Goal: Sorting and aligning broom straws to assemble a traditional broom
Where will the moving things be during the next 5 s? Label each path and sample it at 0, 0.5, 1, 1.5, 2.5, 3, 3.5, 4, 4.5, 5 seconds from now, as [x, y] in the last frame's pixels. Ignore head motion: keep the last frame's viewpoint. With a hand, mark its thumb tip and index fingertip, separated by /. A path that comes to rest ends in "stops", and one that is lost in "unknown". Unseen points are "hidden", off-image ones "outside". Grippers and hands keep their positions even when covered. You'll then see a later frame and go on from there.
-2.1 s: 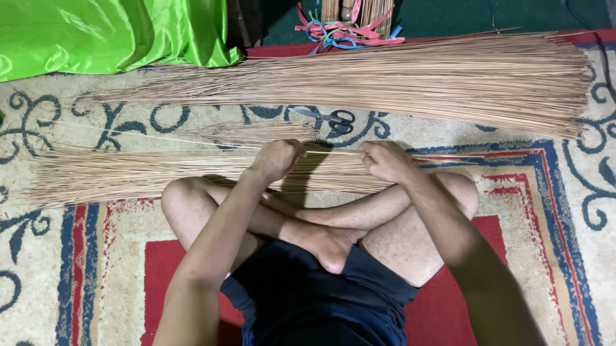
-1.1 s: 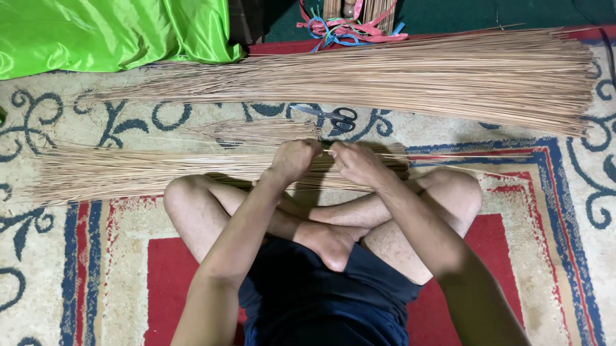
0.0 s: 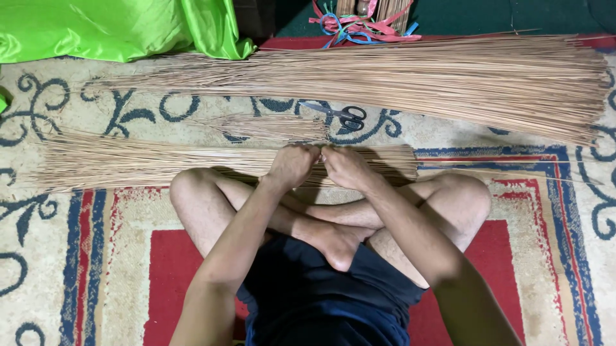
black-handled scissors: [338, 114] [338, 114] [338, 114] [338, 114] [347, 109] [345, 111] [328, 114] [314, 117] [313, 117] [318, 121]
long thin broom straw: [351, 157] [356, 154] [357, 151] [358, 150] [341, 152] [336, 158] [332, 158] stops
short thin straw tip: hidden hidden hidden hidden hidden hidden [271, 103] [275, 92] stops
left hand: [311, 161]/[311, 165] [299, 154]/[299, 154] [297, 147]/[294, 137] [289, 136]/[289, 124] [295, 143]/[289, 141] [295, 141]/[289, 141] [297, 141]/[293, 137] [300, 140]/[297, 136] stops
right hand: [328, 163]/[323, 163] [319, 155]/[313, 157] [316, 144]/[315, 146] [320, 144]/[317, 153] [361, 121]/[365, 111] [361, 119]/[362, 107] [330, 127]/[348, 117] [322, 127]/[338, 118] [320, 127]/[337, 117] [326, 130]/[344, 121]

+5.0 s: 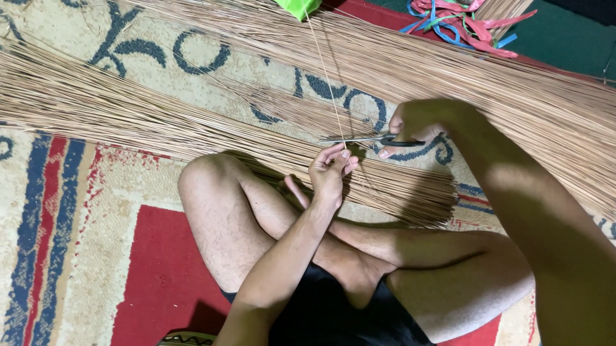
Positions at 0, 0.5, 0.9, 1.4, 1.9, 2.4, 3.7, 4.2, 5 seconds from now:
black-handled scissors: [377, 138] [374, 138] [405, 121] [397, 124] [401, 129] stops
long thin broom straw: [372, 185] [370, 185] [371, 175] [381, 166] [402, 180] [437, 195] [353, 165] [205, 123] [207, 115]
short thin straw tip: [326, 77] [309, 73] [305, 84] stops
left hand: [345, 153]/[343, 146] [337, 153]/[334, 147] [318, 115]/[319, 107] [302, 114]/[302, 109] [253, 101]/[253, 95] [368, 164]/[377, 149] [306, 161]/[308, 153] [404, 213]/[396, 211] [383, 183]/[399, 171]
right hand: [384, 153]/[406, 146] [385, 153]/[403, 146] [419, 141]/[424, 134] [412, 143]/[414, 131] [410, 190]/[401, 193] [393, 183]/[385, 181] [414, 194]/[409, 192] [398, 192]/[389, 192] [395, 187]/[389, 192]

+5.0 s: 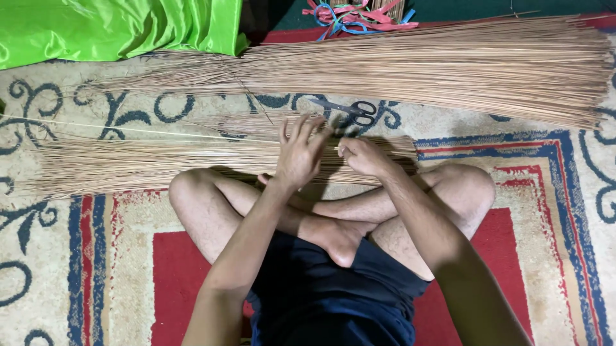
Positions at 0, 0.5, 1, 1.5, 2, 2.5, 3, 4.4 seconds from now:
long thin broom straw: [173, 134] [173, 137] [175, 138] [187, 149] hidden hidden hidden hidden
left hand: [325, 146]/[332, 131] [339, 154]/[325, 116] [341, 156]/[331, 125] [307, 166]/[310, 157] [300, 163]/[305, 155] [306, 160]/[308, 155] [271, 146]/[273, 134] [259, 125]/[264, 123]
right hand: [342, 149]/[341, 156] [348, 159]/[340, 161] [342, 157]/[337, 159] [339, 153]/[337, 161] [360, 156]/[356, 154] [363, 157]/[363, 154] [335, 155]/[334, 146] [322, 124]/[326, 124]

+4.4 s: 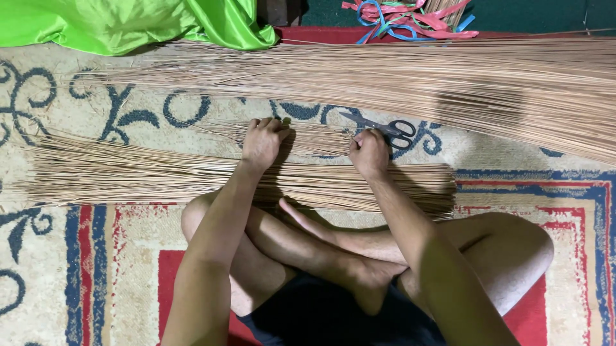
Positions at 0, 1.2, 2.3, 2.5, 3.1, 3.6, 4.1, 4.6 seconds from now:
long thin broom straw: hidden [343, 107] [368, 165] [367, 167] [359, 172] [347, 170] [308, 169] [265, 172]
left hand: [282, 137]/[288, 135] [318, 121]/[315, 118] [316, 167]/[315, 164] [324, 169]/[322, 166] [314, 174]/[314, 173] [360, 182]/[358, 182] [307, 173]/[304, 169] [366, 185]/[370, 181]
right hand: [353, 142]/[356, 142] [365, 111]/[367, 108] [410, 172]/[407, 167] [403, 177]/[401, 173] [411, 182]/[409, 177] [376, 186]/[374, 181] [423, 183]/[419, 176] [436, 187]/[432, 183]

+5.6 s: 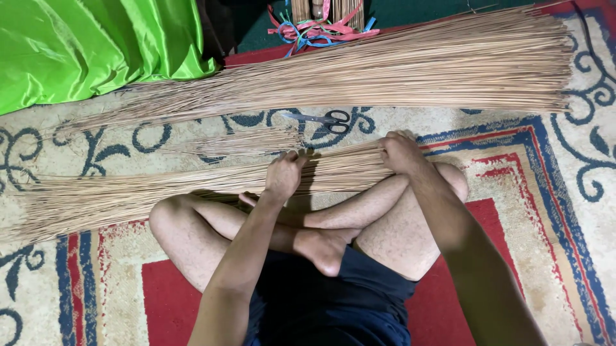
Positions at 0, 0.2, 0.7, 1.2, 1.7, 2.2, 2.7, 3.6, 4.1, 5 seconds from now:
long thin broom straw: [207, 171] [200, 161] [192, 165] [199, 176] [202, 171] [204, 174] [204, 174] [214, 172] [237, 163] [256, 158]
left hand: [300, 165]/[305, 163] [294, 156]/[298, 155] [281, 146]/[288, 144] [295, 155]/[296, 159] [295, 151]/[297, 156] [294, 150]/[295, 156] [293, 150]/[294, 158] [310, 164]/[308, 167] [293, 149]/[295, 139] [277, 156]/[282, 161]
right hand: [381, 154]/[379, 151] [387, 149]/[383, 140] [381, 126]/[384, 119] [389, 129]/[405, 122] [394, 129]/[403, 125] [392, 130]/[407, 121] [389, 131]/[403, 121] [332, 159]/[328, 146] [334, 157]/[333, 159] [358, 155]/[356, 157]

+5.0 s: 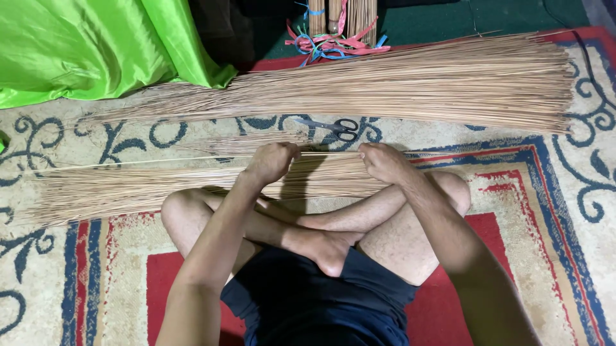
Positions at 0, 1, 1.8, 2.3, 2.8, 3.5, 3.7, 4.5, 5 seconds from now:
long thin broom straw: [269, 156] [308, 158] [320, 161] [326, 166] [326, 168] [342, 169] [343, 173] [346, 163] [347, 156]
left hand: [290, 155]/[293, 161] [283, 165]/[286, 166] [283, 172]/[284, 172] [295, 177]/[299, 174] [306, 174]/[304, 176] [286, 173]/[287, 176] [284, 173]/[284, 176] [303, 149]/[301, 136] [304, 144]/[302, 132]
right hand: [367, 159]/[365, 160] [352, 162]/[351, 162] [360, 165]/[362, 165] [346, 170]/[343, 171] [335, 173]/[333, 173] [358, 173]/[354, 177] [320, 173]/[319, 178] [313, 153]/[309, 158] [314, 149]/[312, 156]

